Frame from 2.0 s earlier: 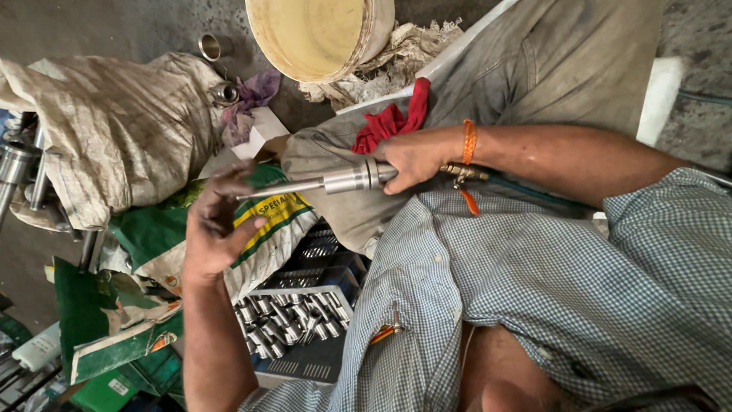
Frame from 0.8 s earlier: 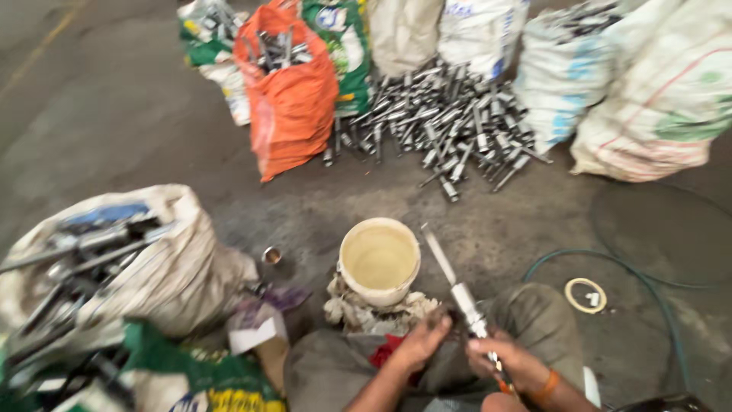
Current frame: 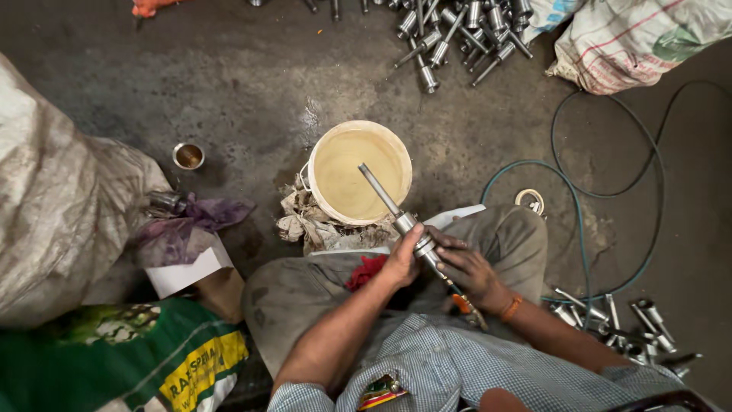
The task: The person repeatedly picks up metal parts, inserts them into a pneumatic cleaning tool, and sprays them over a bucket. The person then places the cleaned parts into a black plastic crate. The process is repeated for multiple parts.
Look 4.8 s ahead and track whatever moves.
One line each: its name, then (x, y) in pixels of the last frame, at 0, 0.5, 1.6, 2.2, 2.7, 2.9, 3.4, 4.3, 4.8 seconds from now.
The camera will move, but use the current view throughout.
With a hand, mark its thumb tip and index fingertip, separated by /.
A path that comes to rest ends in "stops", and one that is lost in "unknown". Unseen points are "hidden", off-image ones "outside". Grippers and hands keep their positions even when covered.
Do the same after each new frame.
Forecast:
pneumatic tool with orange valve and hose: (429, 252) (427, 245) (447, 220) (452, 206) (425, 188) (416, 186) (405, 183) (429, 221) (406, 247)
steel part with long shaft: (399, 215) (390, 213) (396, 199) (398, 190) (376, 180) (368, 182) (361, 181) (380, 193) (367, 203)
left hand: (417, 225)/(440, 239) (403, 218)/(443, 232) (421, 224)/(442, 209) (428, 231)/(442, 203) (406, 214)/(428, 192) (405, 214)/(425, 190) (399, 209)/(418, 187) (381, 203)/(414, 192) (367, 204)/(391, 211)
right hand: (442, 300)/(437, 263) (454, 277)/(438, 253) (499, 225)/(454, 218) (515, 201)/(450, 210) (482, 180)/(438, 191) (470, 175)/(434, 184) (449, 172)/(423, 177) (475, 243)/(450, 215) (459, 281)/(475, 269)

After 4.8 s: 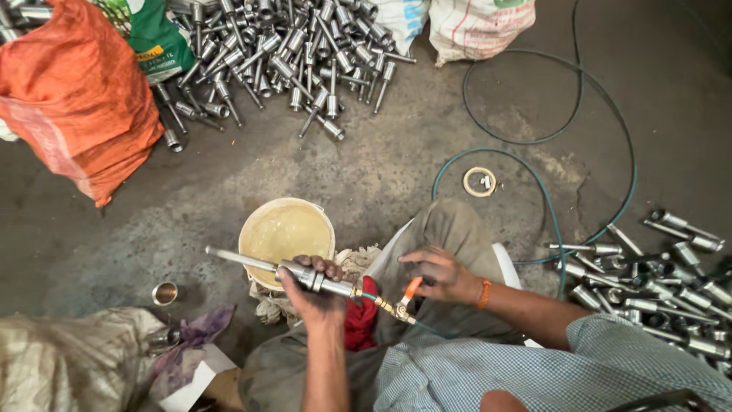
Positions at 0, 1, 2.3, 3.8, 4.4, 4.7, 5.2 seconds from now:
pneumatic tool with orange valve and hose: (336, 287) (356, 268) (358, 254) (373, 223) (411, 236) (411, 241) (364, 288)
steel part with long shaft: (281, 269) (320, 245) (324, 203) hidden hidden hidden hidden
left hand: (280, 271)/(309, 265) (341, 251)/(305, 218) (290, 170)/(279, 169) outside outside outside outside
right hand: (406, 292)/(413, 275) (349, 290)/(333, 270) (355, 274)/(348, 257) (372, 245)/(377, 239) (390, 227)/(401, 224) (377, 223)/(392, 223) (371, 308)/(369, 300)

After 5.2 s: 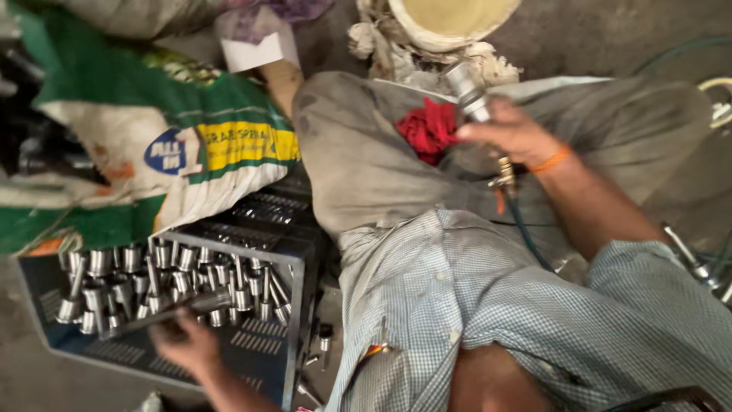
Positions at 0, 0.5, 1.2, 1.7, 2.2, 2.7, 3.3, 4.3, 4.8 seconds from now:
pneumatic tool with orange valve and hose: (477, 108) (431, 162) (434, 176) (437, 168) (452, 152) (545, 63) (548, 135) (507, 98) (503, 88)
steel part with long shaft: (186, 308) (352, 146) (378, 155) (390, 147) (402, 113) outside (547, 64) (482, 28) (472, 22)
left hand: (181, 305)/(172, 300) (339, 144)/(335, 140) (315, 118)/(313, 130) (326, 117)/(316, 118) (363, 81)/(359, 73) (514, 176)/(522, 159) (524, 124)/(550, 114) (505, 74)/(553, 79) (492, 48)/(554, 67)
right hand: (466, 133)/(468, 124) (437, 185)/(437, 156) (438, 202)/(425, 176) (439, 194)/(427, 170) (442, 177)/(430, 157) (512, 66)/(514, 84) (534, 151)/(522, 146) (497, 159)/(515, 99) (500, 146)/(516, 84)

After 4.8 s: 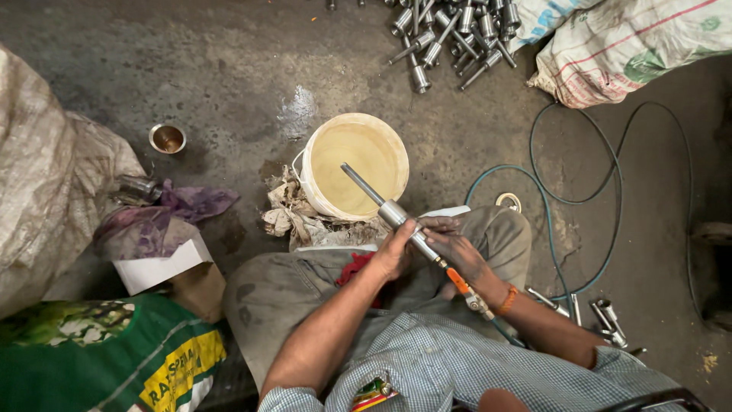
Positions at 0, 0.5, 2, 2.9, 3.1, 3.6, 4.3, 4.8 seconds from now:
pneumatic tool with orange valve and hose: (423, 245) (424, 237) (404, 186) (394, 182) (393, 182) (416, 224) (455, 260) (419, 234)
steel part with long shaft: (383, 205) (380, 201) (355, 174) (351, 174) (352, 173) (377, 181) (431, 200) (411, 199)
left hand: (409, 223)/(447, 224) (403, 215)/(445, 213) (382, 191)/(405, 194) (381, 191)/(407, 190) (377, 191)/(405, 189) (371, 182)/(405, 189) (435, 217)/(451, 218) (439, 209)/(417, 186)
right hand: (439, 287)/(429, 240) (450, 280)/(434, 230) (459, 180)/(403, 195) (441, 176)/(398, 194) (437, 179)/(402, 191) (439, 264)/(441, 219) (470, 280)/(434, 268) (408, 254)/(396, 231)

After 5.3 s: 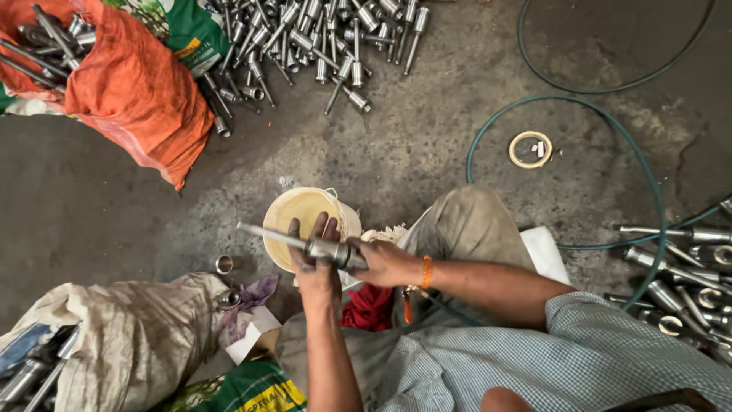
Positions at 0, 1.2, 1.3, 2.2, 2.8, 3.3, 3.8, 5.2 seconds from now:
pneumatic tool with orange valve and hose: (355, 259) (343, 253) (346, 252) (382, 213) (441, 203) (419, 219) (377, 189) (341, 286)
steel part with long shaft: (309, 246) (370, 149) (370, 125) hidden hidden hidden hidden hidden
left hand: (326, 260)/(292, 222) (370, 134)/(369, 131) (370, 102)/(369, 104) (275, 369)/(258, 339) outside outside outside (297, 282)/(295, 272)
right hand: (353, 276)/(349, 244) (350, 269)/(345, 247) (351, 269)/(347, 247) (369, 233)/(371, 224) (414, 186)/(420, 189) (368, 190)/(379, 195) (364, 201)/(374, 198) (344, 313)/(321, 282)

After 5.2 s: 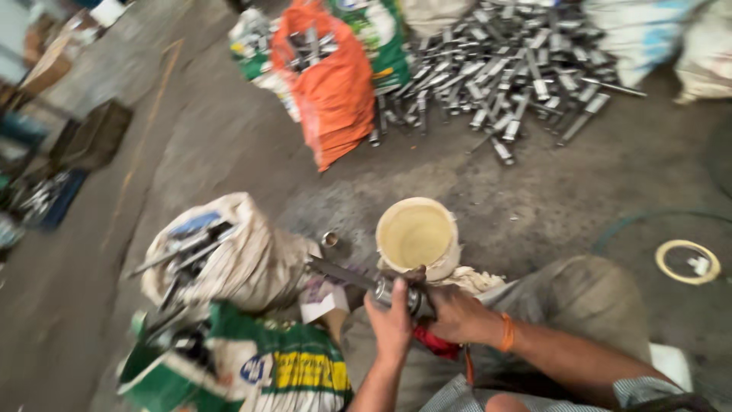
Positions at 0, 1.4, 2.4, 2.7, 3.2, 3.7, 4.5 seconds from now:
pneumatic tool with orange valve and hose: (426, 304) (449, 265) (511, 315) (509, 337) (487, 312) (471, 299) (465, 292)
steel part with long shaft: (375, 287) (423, 222) (482, 267) (477, 283) (456, 270) (442, 269) (436, 265)
left hand: (399, 277)/(397, 271) (421, 303)/(403, 270) (496, 308)/(515, 297) (492, 308)/(513, 325) (469, 295)/(500, 287) (445, 282)/(480, 277) (430, 271)/(473, 269)
right hand: (418, 329)/(409, 293) (431, 282)/(430, 274) (498, 334)/(504, 336) (519, 337)/(509, 318) (501, 358)/(488, 308) (507, 348)/(479, 301) (502, 331)/(474, 293)

